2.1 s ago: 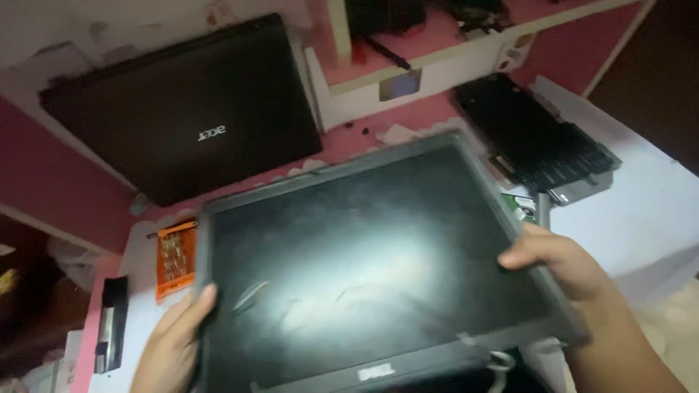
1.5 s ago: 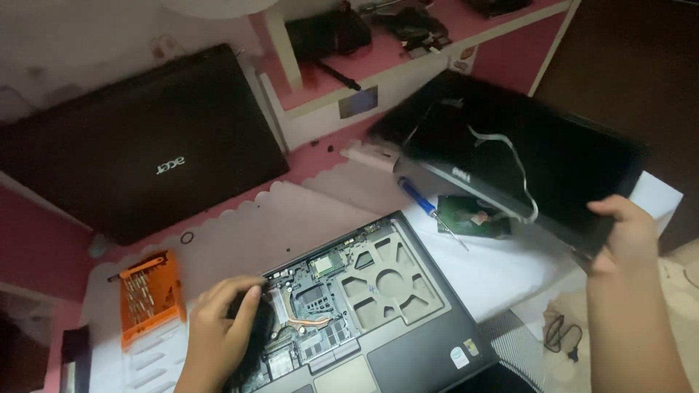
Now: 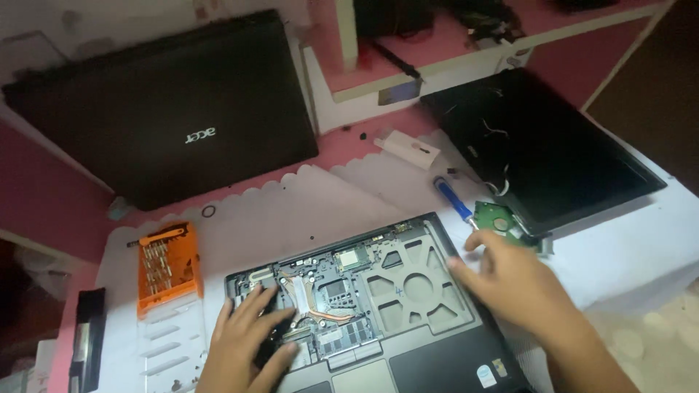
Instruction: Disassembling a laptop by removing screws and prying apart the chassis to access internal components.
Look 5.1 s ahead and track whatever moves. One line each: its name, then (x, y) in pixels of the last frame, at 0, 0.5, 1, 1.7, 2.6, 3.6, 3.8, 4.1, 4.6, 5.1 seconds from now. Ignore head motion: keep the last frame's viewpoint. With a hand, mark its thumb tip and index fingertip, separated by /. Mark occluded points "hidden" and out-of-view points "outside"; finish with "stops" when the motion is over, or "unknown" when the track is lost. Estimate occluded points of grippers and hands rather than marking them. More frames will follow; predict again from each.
laptop base chassis with motherboard: (366, 333) (352, 302) (347, 312) (337, 308) (344, 308) stops
laptop palmrest cover with touchpad: (366, 344) (352, 313) (348, 323) (339, 322) (345, 320) (345, 326) stops
blue-handled screwdriver: (459, 205) (459, 205) (459, 205) (459, 205) (459, 205) (450, 246) (346, 301) (302, 306) (289, 316) (244, 328)
left hand: (298, 341)/(296, 305) (289, 320)/(287, 292) (262, 330)/(265, 311) outside/(273, 349) outside/(283, 351) outside/(252, 369) outside/(193, 359) outside/(192, 354) outside/(204, 360) outside/(203, 371)
right hand: (455, 261)/(470, 254) (417, 232)/(441, 222) (421, 235)/(438, 232) (394, 334)/(383, 276) outside/(377, 312) (435, 257)/(441, 231) (359, 306)/(346, 294) (312, 312)/(309, 299) (304, 323)/(304, 308) (278, 331)/(272, 313)

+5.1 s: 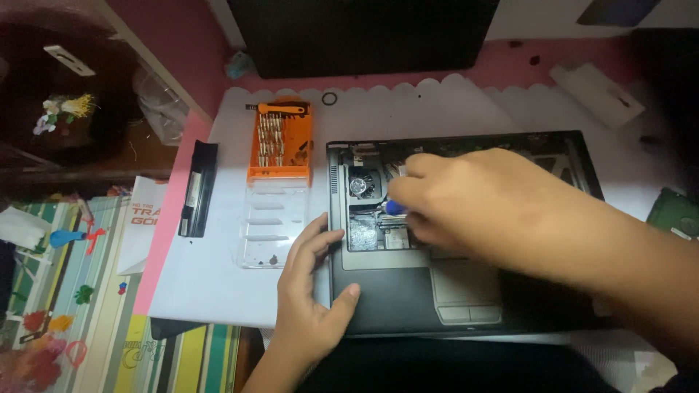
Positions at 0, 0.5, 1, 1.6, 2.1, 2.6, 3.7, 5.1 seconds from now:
laptop base chassis with motherboard: (459, 233) (459, 233) (459, 233) (457, 240) (458, 238) (457, 231) (465, 238) (485, 256)
blue-handled screwdriver: (395, 207) (679, 173) (664, 185) (648, 199) stops
left hand: (356, 282)/(340, 234) (354, 269)/(340, 234) (338, 230)/(321, 203) (336, 228)/(320, 205) (334, 228)/(319, 200) (336, 226)/(321, 200) (337, 215)/(327, 191) (564, 190)/(533, 153)
right hand: (421, 224)/(420, 204) (664, 183)/(675, 170) (621, 176)/(625, 156) (501, 144)/(502, 134) (527, 127)/(513, 125) (563, 121)/(548, 136) (562, 109)/(583, 150) (555, 140)/(568, 157)

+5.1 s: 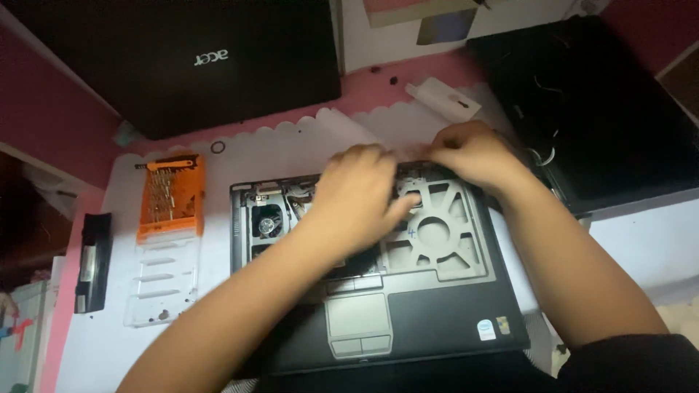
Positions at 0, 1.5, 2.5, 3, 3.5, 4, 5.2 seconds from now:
laptop base chassis with motherboard: (366, 273) (355, 251) (355, 275) (355, 275) (357, 270) (357, 262) (343, 263)
laptop palmrest cover with touchpad: (366, 279) (385, 266) (345, 247) (372, 215) (618, 164) hidden (537, 164)
left hand: (418, 199)/(391, 169) (437, 122)/(406, 149) (413, 95)/(392, 115) (188, 195)/(146, 114) (281, 289)/(283, 259) (285, 284)/(289, 261) (261, 264)/(260, 238)
right hand: (418, 152)/(434, 163) (491, 100)/(467, 120) (446, 145)/(421, 147) (479, 126)/(452, 149) outside unknown

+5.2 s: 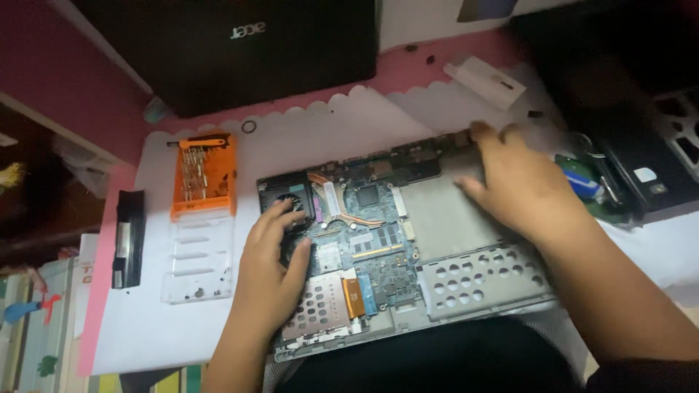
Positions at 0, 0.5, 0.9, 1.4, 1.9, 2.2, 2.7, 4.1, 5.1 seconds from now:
laptop base chassis with motherboard: (393, 242) (394, 228) (402, 238) (387, 237) (390, 223) (405, 242) (401, 229) (397, 220) (409, 211)
left hand: (306, 241)/(304, 215) (298, 233)/(301, 213) (302, 238)/(303, 224) (269, 200)/(257, 200) (279, 184)/(276, 180) (279, 188)/(279, 189) (291, 177)/(303, 175) (298, 177)/(262, 173) (353, 218)/(345, 162)
right hand: (457, 185)/(480, 145) (471, 150)/(487, 133) (480, 151)/(485, 138) (481, 148)/(482, 136) (498, 162)/(494, 153) (535, 197)/(527, 189) (553, 166)/(527, 155) (475, 134)/(480, 133) (487, 124)/(486, 98)

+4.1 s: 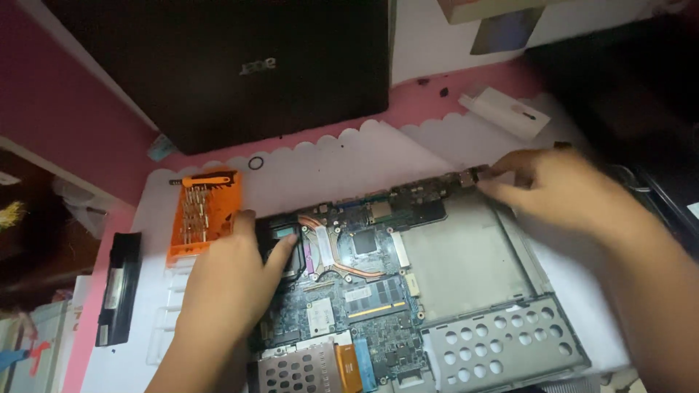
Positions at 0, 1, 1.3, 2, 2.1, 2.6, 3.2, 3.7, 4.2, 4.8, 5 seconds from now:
blue-handled screwdriver: hidden hidden (537, 177) (515, 192) (514, 195) (512, 192) (510, 184) (525, 189) (487, 180) (469, 177) (466, 176)
left hand: (289, 239)/(252, 234) (351, 284)/(341, 220) (350, 285)/(339, 223) (391, 271)/(370, 208) (392, 270)/(368, 204) (392, 269)/(370, 204) (394, 269)/(372, 203) (393, 268)/(353, 192) (392, 272)/(364, 200) stops
right hand: (484, 188)/(489, 184) (497, 175)/(494, 146) (492, 159)/(489, 151) (508, 199)/(498, 199) (512, 203)/(509, 202) (495, 201)/(504, 198) (489, 190)/(515, 188) (526, 203)/(525, 193) (482, 190)/(468, 178) (461, 191)/(447, 182) (466, 186)/(447, 179)

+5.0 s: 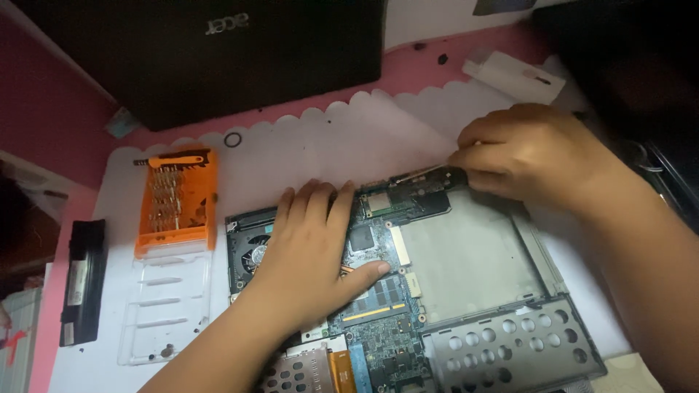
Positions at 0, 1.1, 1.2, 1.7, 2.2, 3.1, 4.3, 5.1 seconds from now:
laptop base chassis with motherboard: (401, 286) (405, 285) (405, 286) (406, 286) (407, 289) (401, 284) (374, 251) (384, 253)
blue-handled screwdriver: (472, 159) (462, 153) (463, 152) (503, 158) (507, 167) (535, 187) (424, 224) (428, 221)
left hand: (386, 267)/(352, 185) (388, 266)/(355, 186) (388, 268)/(355, 186) (364, 263)/(347, 185) (356, 319)/(355, 203) (335, 288)/(334, 218) (383, 326)/(368, 313) (374, 326)/(374, 308)
right hand: (471, 171)/(451, 163) (448, 157)/(437, 160) (447, 156)/(438, 158) (487, 161)/(488, 142) (474, 191)/(489, 140) (489, 191)/(533, 205) (407, 240)/(414, 215) (409, 237)/(417, 218)

